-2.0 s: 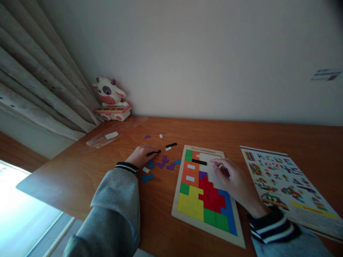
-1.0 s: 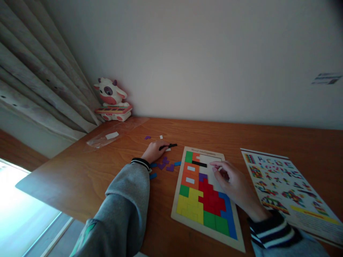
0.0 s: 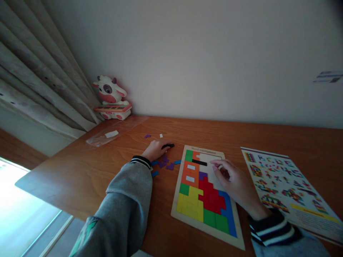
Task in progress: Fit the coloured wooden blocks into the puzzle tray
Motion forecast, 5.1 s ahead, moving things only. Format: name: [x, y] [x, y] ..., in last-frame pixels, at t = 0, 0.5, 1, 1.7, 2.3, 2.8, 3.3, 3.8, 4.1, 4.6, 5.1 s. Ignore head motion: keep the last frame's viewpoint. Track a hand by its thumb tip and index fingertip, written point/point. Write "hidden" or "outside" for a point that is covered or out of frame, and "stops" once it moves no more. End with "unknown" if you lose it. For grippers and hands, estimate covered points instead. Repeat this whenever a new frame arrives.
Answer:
black bar block: [166, 146] [167, 148] [198, 170] [204, 168] [207, 172] [206, 176] [206, 176] [207, 175] [201, 163] [203, 172] [207, 168]
left hand: [169, 147]/[173, 144] [171, 148]/[173, 147] [203, 176]/[209, 169] [205, 175]/[206, 167] [213, 176]/[214, 182] [211, 176]/[215, 177] [211, 179]/[214, 178] [213, 180]/[216, 178] [207, 172]/[208, 165] [202, 177]/[207, 170] [206, 172]/[211, 167]
right hand: [214, 167]/[210, 164] [214, 166]/[210, 164] [208, 169]/[201, 166] [207, 174]/[203, 160] [201, 186]/[205, 159] [200, 188]/[202, 163] [201, 192]/[201, 162] [202, 186]/[203, 164] [208, 179]/[210, 156] [207, 176]/[203, 168] [211, 171]/[207, 164]

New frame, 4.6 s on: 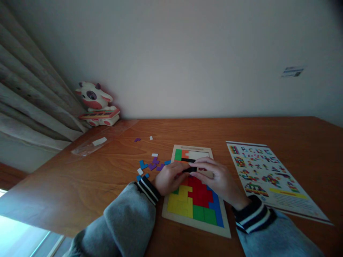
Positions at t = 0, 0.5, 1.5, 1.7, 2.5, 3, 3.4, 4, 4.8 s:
black bar block: hidden hidden [212, 148] [213, 145] [195, 165] [193, 167] [195, 167] stops
black bar block: [190, 170] [193, 165] [182, 154] [181, 151] [183, 153] [184, 153] [188, 158] [187, 157] [198, 158]
left hand: [189, 174]/[194, 168] [193, 170]/[198, 164] [184, 157]/[185, 155] [181, 155]/[182, 155] [184, 157]/[185, 158] [185, 157]/[186, 157] [188, 162]/[190, 161] [187, 161]/[188, 161] [185, 160]/[188, 157]
right hand: [193, 173]/[189, 166] [197, 168]/[193, 162] [219, 148]/[218, 147] [220, 149]/[220, 146] [200, 163]/[199, 164] [198, 166]/[195, 167] [198, 164]/[194, 162] [195, 176]/[194, 161] [203, 160]/[204, 163]

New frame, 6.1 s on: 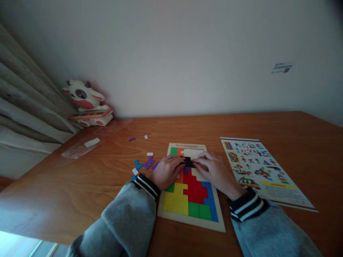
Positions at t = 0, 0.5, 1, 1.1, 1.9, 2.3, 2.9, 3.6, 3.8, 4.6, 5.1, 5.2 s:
black bar block: [189, 161] [188, 160] [190, 159] [191, 155] [201, 151] [191, 153] [189, 156] stops
black bar block: [181, 160] [181, 158] [177, 160] [174, 156] [167, 150] [167, 150] [168, 149] [171, 150] [173, 150] [178, 157] stops
left hand: [184, 165]/[188, 162] [186, 167]/[187, 165] [183, 162]/[184, 162] [180, 157]/[181, 159] [177, 156]/[173, 151] [177, 155]/[173, 151] [174, 150]/[174, 150] [175, 152]/[179, 152] [176, 154]/[181, 153] [182, 161]/[188, 159] stops
right hand: [195, 163]/[192, 162] [194, 165]/[189, 161] [195, 162]/[194, 162] [198, 158]/[197, 159] [204, 149]/[206, 147] [196, 151]/[195, 150] [196, 156]/[189, 154] [186, 164]/[184, 164] [186, 164]/[184, 163] [188, 164]/[187, 167] stops

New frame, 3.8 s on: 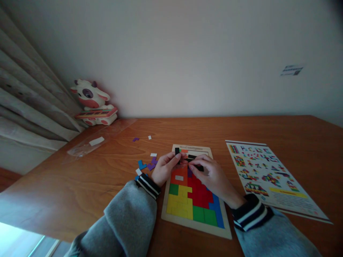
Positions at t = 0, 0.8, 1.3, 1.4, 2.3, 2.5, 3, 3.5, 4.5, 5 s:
black bar block: [177, 152] [183, 159] [183, 159] [182, 158] [180, 156] [184, 158] [198, 154] [196, 153] [190, 153] [190, 155]
left hand: [181, 156]/[185, 155] [187, 164]/[193, 162] [187, 163]/[193, 161] [186, 162]/[192, 161] [186, 159]/[190, 159] [189, 163]/[192, 167] [189, 167]/[190, 160] [188, 165]/[185, 159] [183, 163]/[184, 162] [184, 164]/[184, 163]
right hand: [191, 166]/[188, 166] [192, 166]/[191, 169] [193, 165]/[191, 168] [194, 165]/[191, 167] [194, 164]/[190, 162] [194, 165]/[191, 156] [206, 153]/[204, 152] [203, 153]/[202, 154] [197, 153]/[194, 151] [193, 158]/[191, 155]

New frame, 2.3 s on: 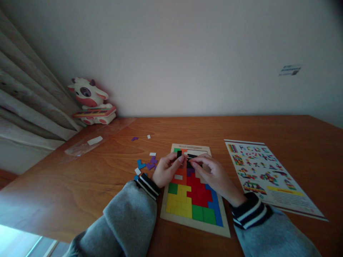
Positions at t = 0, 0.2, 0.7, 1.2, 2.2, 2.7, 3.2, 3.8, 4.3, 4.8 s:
black bar block: [180, 155] [183, 157] [197, 153] [195, 153] [189, 152] stops
left hand: [186, 158]/[189, 158] [188, 163]/[191, 166] [188, 166]/[189, 159] [187, 164]/[184, 158] [182, 163]/[183, 162] [183, 163]/[184, 162] [185, 165]/[183, 164] [185, 167]/[185, 167] [185, 169]/[184, 169] [185, 165]/[180, 166]
right hand: [193, 163]/[189, 161] [193, 164]/[190, 155] [205, 152]/[204, 152] [202, 153]/[201, 153] [196, 152]/[193, 150] [193, 157]/[190, 154] [187, 165]/[185, 166] [188, 166]/[187, 167] [188, 166]/[188, 168] [190, 163]/[188, 165]

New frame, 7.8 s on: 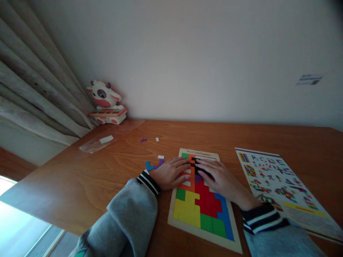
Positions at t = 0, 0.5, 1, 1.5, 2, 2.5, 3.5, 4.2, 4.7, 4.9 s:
small white square block: [157, 139] [157, 139] [157, 139] [156, 139] [161, 150] [161, 155] stops
purple T-shaped block: [167, 171] [167, 171] [167, 171] [167, 171] [167, 171] [168, 172] [172, 179] [166, 177] stops
white rectangular block: [161, 157] [161, 157] [161, 157] [161, 157] hidden hidden [155, 170] [154, 173] stops
left hand: [188, 178]/[193, 167] [189, 178]/[193, 169] [150, 145]/[148, 140] [163, 149]/[164, 142] [164, 163]/[167, 157] [167, 175]/[173, 168] [162, 178]/[168, 167] [164, 171]/[170, 163] [150, 184]/[153, 168] [150, 186]/[151, 168]
right hand: [200, 172]/[193, 164] [200, 172]/[194, 166] [209, 166]/[204, 162] [215, 163]/[211, 159] [217, 162]/[215, 162] [218, 163]/[215, 159] [216, 162]/[212, 158] [217, 164]/[212, 159] stops

